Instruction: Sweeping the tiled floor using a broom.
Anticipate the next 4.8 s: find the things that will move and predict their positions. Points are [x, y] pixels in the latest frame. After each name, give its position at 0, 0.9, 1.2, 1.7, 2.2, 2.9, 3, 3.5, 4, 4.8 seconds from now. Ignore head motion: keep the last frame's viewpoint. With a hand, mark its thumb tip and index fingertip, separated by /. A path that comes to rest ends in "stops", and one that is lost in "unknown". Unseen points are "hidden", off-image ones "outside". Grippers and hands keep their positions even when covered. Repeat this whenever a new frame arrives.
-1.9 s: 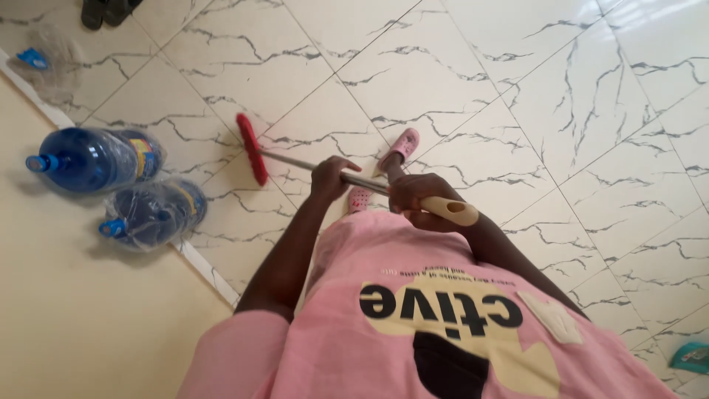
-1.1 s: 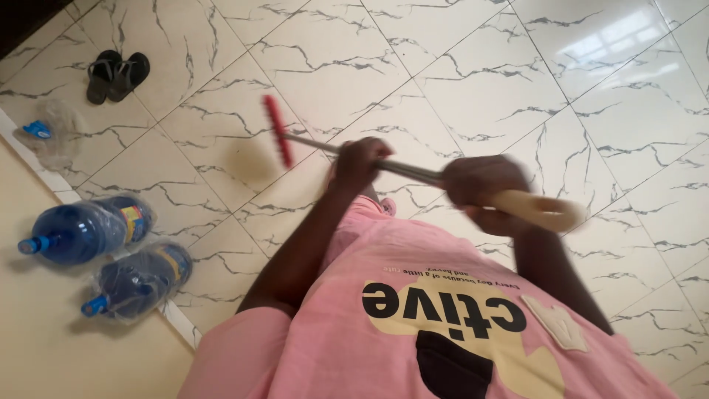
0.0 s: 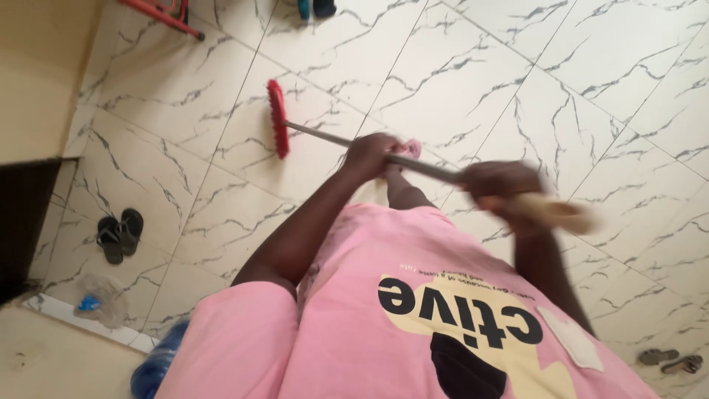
red broom with metal handle: [382, 156] [470, 37] outside outside outside outside outside outside outside outside
left hand: [398, 155]/[401, 153] [456, 66]/[458, 72] outside outside outside outside outside outside outside outside
right hand: [487, 210]/[501, 210] [587, 64]/[605, 69] outside outside outside outside outside outside outside outside

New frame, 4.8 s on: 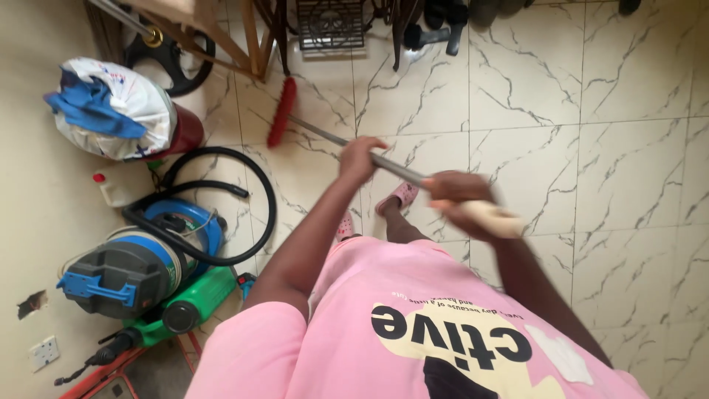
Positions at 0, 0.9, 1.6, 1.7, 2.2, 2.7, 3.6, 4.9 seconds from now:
red broom with metal handle: [374, 158] [550, 96] [580, 35] [598, 31] outside outside outside [657, 97]
left hand: [375, 162]/[383, 147] [513, 113]/[514, 117] [547, 74]/[550, 83] [555, 79]/[563, 83] [683, 47]/[689, 49] [677, 80]/[672, 88] outside [599, 108]/[595, 111]
right hand: [434, 204]/[433, 194] [708, 94]/outside outside outside outside outside outside outside/[695, 130]

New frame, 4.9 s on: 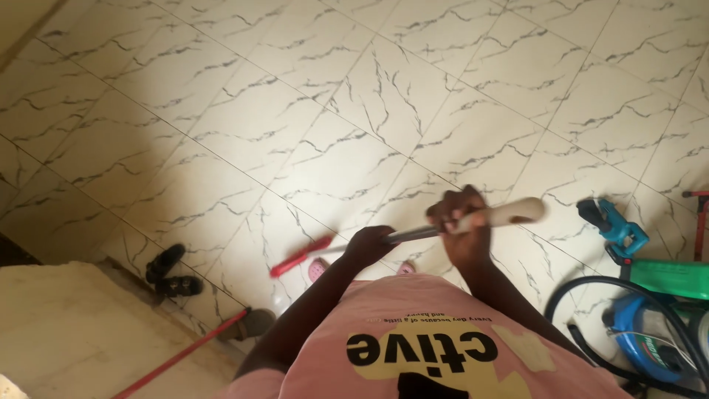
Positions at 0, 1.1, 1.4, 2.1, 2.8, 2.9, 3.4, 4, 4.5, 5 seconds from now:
red broom with metal handle: [397, 237] [451, 163] [570, 114] [536, 15] outside outside outside outside outside outside
left hand: [398, 243]/[394, 240] [445, 166]/[447, 165] [565, 111]/[562, 112] [508, 52]/[507, 54] [534, 29]/[525, 29] [507, 27]/[502, 30] outside outside outside outside
right hand: [472, 222]/[458, 222] [541, 189]/[526, 176] unknown

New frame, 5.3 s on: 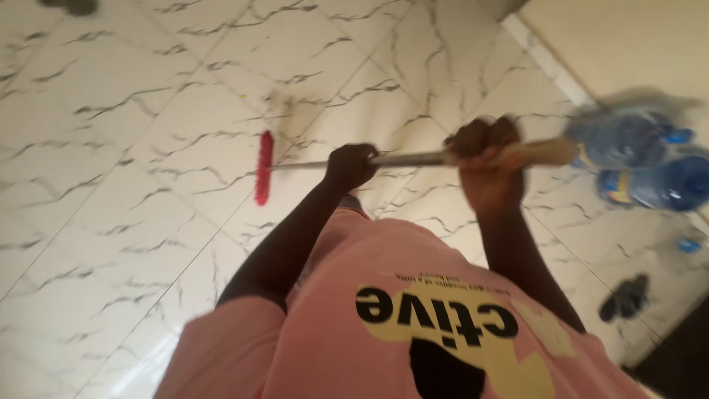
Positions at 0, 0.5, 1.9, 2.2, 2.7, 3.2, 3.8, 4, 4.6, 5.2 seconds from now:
red broom with metal handle: [382, 161] [470, 67] outside outside outside outside outside outside outside outside
left hand: [379, 162]/[379, 158] [470, 91]/[463, 88] outside outside outside outside outside outside outside outside
right hand: [515, 158]/[494, 161] [556, 31]/[543, 37] outside outside outside outside outside outside outside outside

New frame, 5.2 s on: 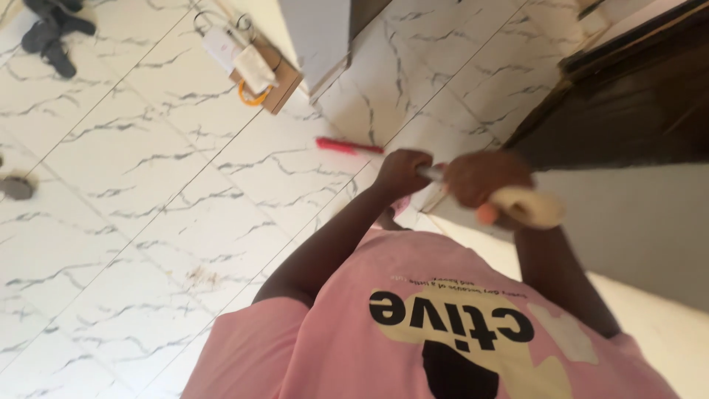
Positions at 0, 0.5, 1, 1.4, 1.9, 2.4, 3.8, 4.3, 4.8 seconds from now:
red broom with metal handle: [427, 172] [375, 193] [360, 201] [312, 210] [277, 205] [233, 154] [81, 154] [63, 208] [53, 208]
left hand: [437, 171]/[423, 170] [401, 177]/[386, 180] [374, 188]/[362, 184] [335, 202]/[329, 200] [302, 196]/[291, 192] [268, 133]/[259, 146] [147, 145]/[141, 142] [123, 191]/[121, 197] [105, 179]/[115, 191]
right hand: [474, 215]/[473, 206] [384, 252]/[394, 235] [391, 245]/[402, 228] [319, 208]/[339, 199] [286, 186]/[300, 178] [196, 170]/[217, 147] outside/[3, 147] outside outside

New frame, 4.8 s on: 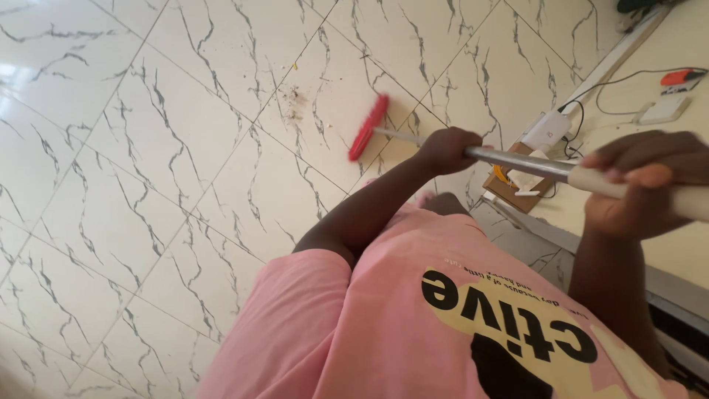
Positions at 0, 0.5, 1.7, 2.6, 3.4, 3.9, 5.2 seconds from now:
red broom with metal handle: [487, 155] [471, 88] [398, 80] outside outside outside [32, 69]
left hand: [486, 150]/[469, 150] [460, 84]/[448, 89] [398, 76]/[392, 79] outside outside outside [96, 79]/[91, 74]
right hand: [659, 175]/[652, 160] [639, 92]/[623, 91] outside outside outside outside outside

